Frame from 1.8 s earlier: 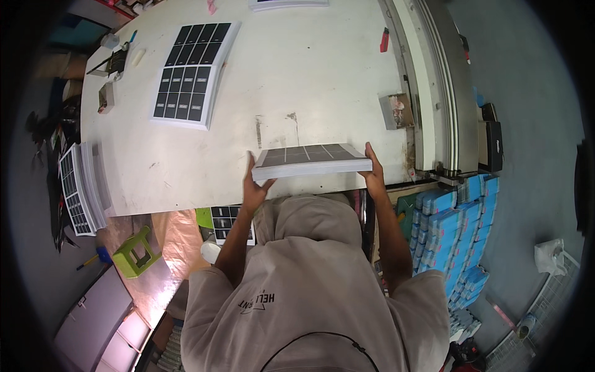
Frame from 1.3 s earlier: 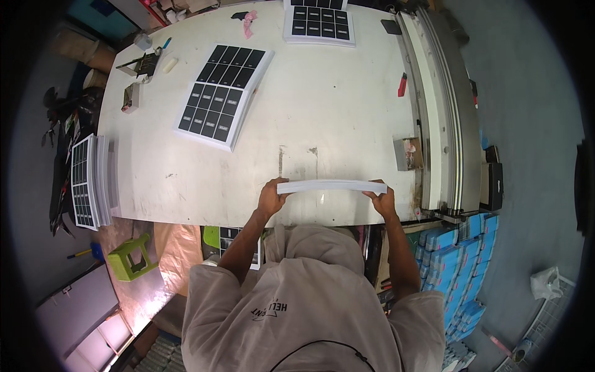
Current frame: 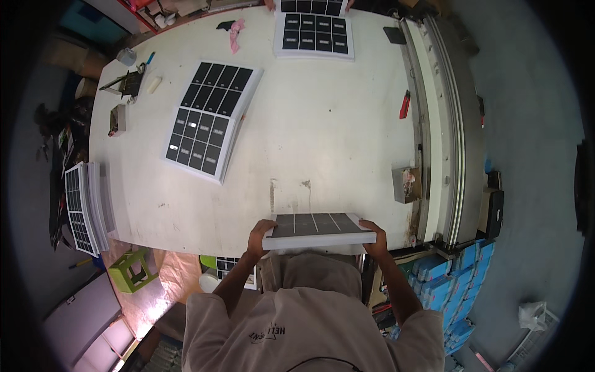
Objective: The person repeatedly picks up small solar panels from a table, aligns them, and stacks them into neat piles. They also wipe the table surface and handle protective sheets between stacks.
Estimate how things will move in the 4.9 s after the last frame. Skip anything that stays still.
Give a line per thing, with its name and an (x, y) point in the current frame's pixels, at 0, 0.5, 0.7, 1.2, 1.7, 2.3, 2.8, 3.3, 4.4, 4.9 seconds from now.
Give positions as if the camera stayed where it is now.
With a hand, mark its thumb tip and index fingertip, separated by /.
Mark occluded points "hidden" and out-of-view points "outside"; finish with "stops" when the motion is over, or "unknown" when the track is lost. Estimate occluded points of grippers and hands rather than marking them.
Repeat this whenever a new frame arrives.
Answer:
stack of folded black-panel printed sheets: (318, 231) (314, 233) (313, 234) (312, 234) (294, 236) (286, 186) (260, 190) (260, 192) (288, 133) (312, 82)
left hand: (278, 238)/(275, 224) (279, 235)/(278, 224) (279, 234)/(279, 223) (280, 234)/(279, 224) (269, 228)/(250, 205) (263, 190)/(263, 186) (240, 200)/(237, 197) (239, 204)/(236, 201) (267, 135)/(267, 133) (269, 151)/(254, 142)
right hand: (363, 237)/(361, 223) (342, 241)/(342, 231) (332, 241)/(328, 229) (331, 239)/(327, 228) (325, 241)/(330, 226) (312, 178)/(313, 179) (326, 54)/(322, 60) (326, 50)/(320, 58) (315, 142)/(313, 140) (335, 111)/(331, 107)

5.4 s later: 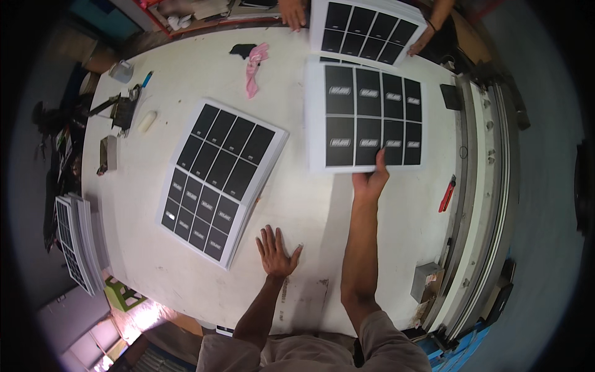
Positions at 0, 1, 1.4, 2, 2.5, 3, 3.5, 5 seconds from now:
stack of folded black-panel printed sheets: (368, 117) (353, 95) (344, 111) hidden hidden hidden hidden hidden
stack of large black-panel printed sheets: (217, 180) (217, 180) (217, 180) (216, 174) (175, 165) (202, 309) (252, 353) (328, 352)
left hand: (300, 249)/(276, 230) (304, 248)/(280, 229) (299, 245)/(275, 227) (247, 221)/(241, 204) (165, 214)/(161, 201) (205, 349)/(200, 339) outside/(257, 370) (276, 327)/(274, 328)
right hand: (384, 147)/(379, 138) (370, 117)/(365, 120) (340, 290)/(349, 287) (353, 325)/(358, 322) (364, 321)/(366, 320) (324, 321)/(326, 315) (299, 345)/(305, 330) (381, 334)/(377, 330)

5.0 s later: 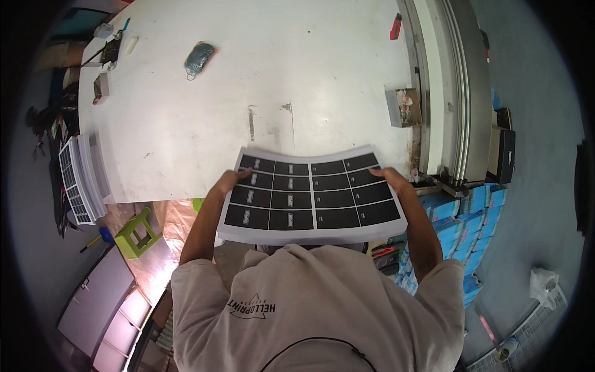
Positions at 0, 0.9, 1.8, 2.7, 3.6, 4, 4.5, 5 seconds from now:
stack of large black-panel printed sheets: (311, 195) (299, 155) (288, 147) (291, 152) (292, 147) (292, 146) (290, 146) (292, 152)
left hand: (249, 168)/(251, 177) (240, 155)/(231, 135) (274, 117)/(257, 101) (284, 170)/(265, 155) unknown
right hand: (370, 170)/(367, 172) (379, 153)/(385, 142) (336, 184)/(346, 179) (347, 182)/(352, 178) (342, 184)/(342, 182) (322, 194)/(325, 196) (322, 194)/(331, 193) (308, 210)/(314, 208)

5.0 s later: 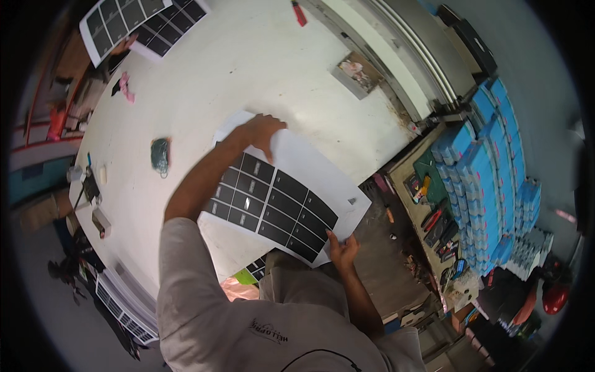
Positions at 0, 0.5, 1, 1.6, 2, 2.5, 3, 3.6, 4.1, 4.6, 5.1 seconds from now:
stack of large black-panel printed sheets: (281, 189) (302, 203) (459, 210) (521, 181) (500, 175) (501, 180) (493, 182) stops
left hand: (269, 161)/(282, 131) (254, 176)/(259, 151) (328, 163)/(326, 99) (500, 133)/(491, 120) (481, 136)/(474, 121) (480, 145)/(471, 124) (429, 118)/(414, 93) (261, 225)/(251, 228) (268, 205)/(260, 208) (267, 212)/(262, 216) (268, 216)/(263, 222)
right hand: (329, 232)/(335, 227) (346, 225)/(353, 217) (469, 222)/(474, 204) (535, 181)/(532, 174) (511, 175)/(508, 169) (541, 180)/(545, 179) unknown

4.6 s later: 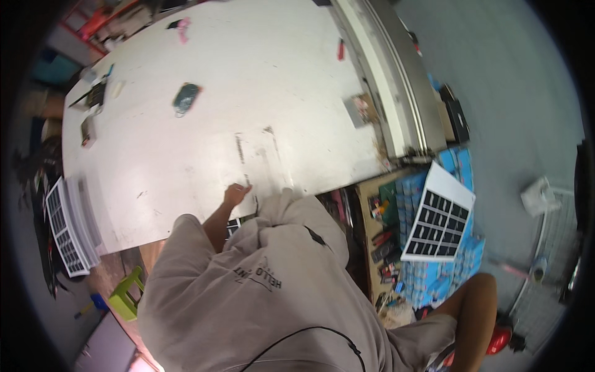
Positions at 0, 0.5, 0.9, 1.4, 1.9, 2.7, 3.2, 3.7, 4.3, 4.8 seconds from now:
black-panel printed sheet: hidden hidden hidden (432, 234) (427, 234) (493, 126) (426, 85) (379, 79) (294, 129) (339, 109)
black-panel printed sheet: hidden hidden hidden hidden hidden hidden hidden (435, 234) (499, 203) (453, 91)
left hand: (250, 187)/(242, 191) (250, 191)/(241, 196) (246, 197)/(245, 194) (241, 169)/(236, 174) (292, 150)/(283, 151) (377, 119)/(368, 116) (373, 96)/(368, 98) (298, 95)/(292, 96) (259, 150)/(251, 151) (337, 116)/(324, 106)
right hand: (397, 364)/(412, 359) (368, 365)/(368, 366) (436, 367)/(467, 356) (432, 246)/(427, 264) (425, 259)/(423, 276) (489, 162)/(485, 168) (460, 204)/(458, 212) (437, 256)/(427, 269) (503, 236)/(501, 243) (450, 125)/(452, 130)

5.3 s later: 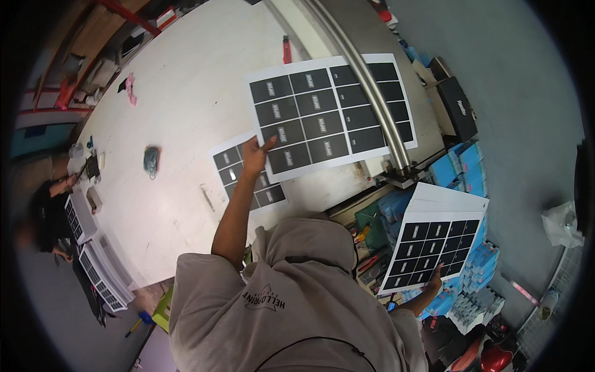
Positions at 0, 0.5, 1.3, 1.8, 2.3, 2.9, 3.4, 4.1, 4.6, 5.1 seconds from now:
black-panel printed sheet: (335, 113) (183, 176) (240, 171) (241, 221) (241, 221) (241, 221) (241, 221) (241, 221) (241, 221) hidden
black-panel printed sheet: (432, 252) (447, 254) (484, 75) (369, 89) (272, 140) (203, 183) (118, 238) (222, 196) (245, 188) (247, 183)
left hand: (274, 138)/(273, 137) (167, 208)/(165, 201) (263, 176)/(230, 161) (327, 116)/(325, 115) (211, 171)/(205, 164) (168, 201)/(167, 196) (111, 316)/(102, 310) (222, 211)/(219, 206) (244, 207)/(222, 202) (217, 227)/(201, 230)
right hand: (445, 260)/(438, 274) (463, 274)/(462, 288) (504, 118)/(508, 128) (471, 189)/(468, 190) (447, 262)/(437, 275) (373, 198)/(379, 193) (248, 188)/(251, 163) (286, 171)/(292, 163) (248, 175)/(255, 150) (263, 210)/(273, 187)

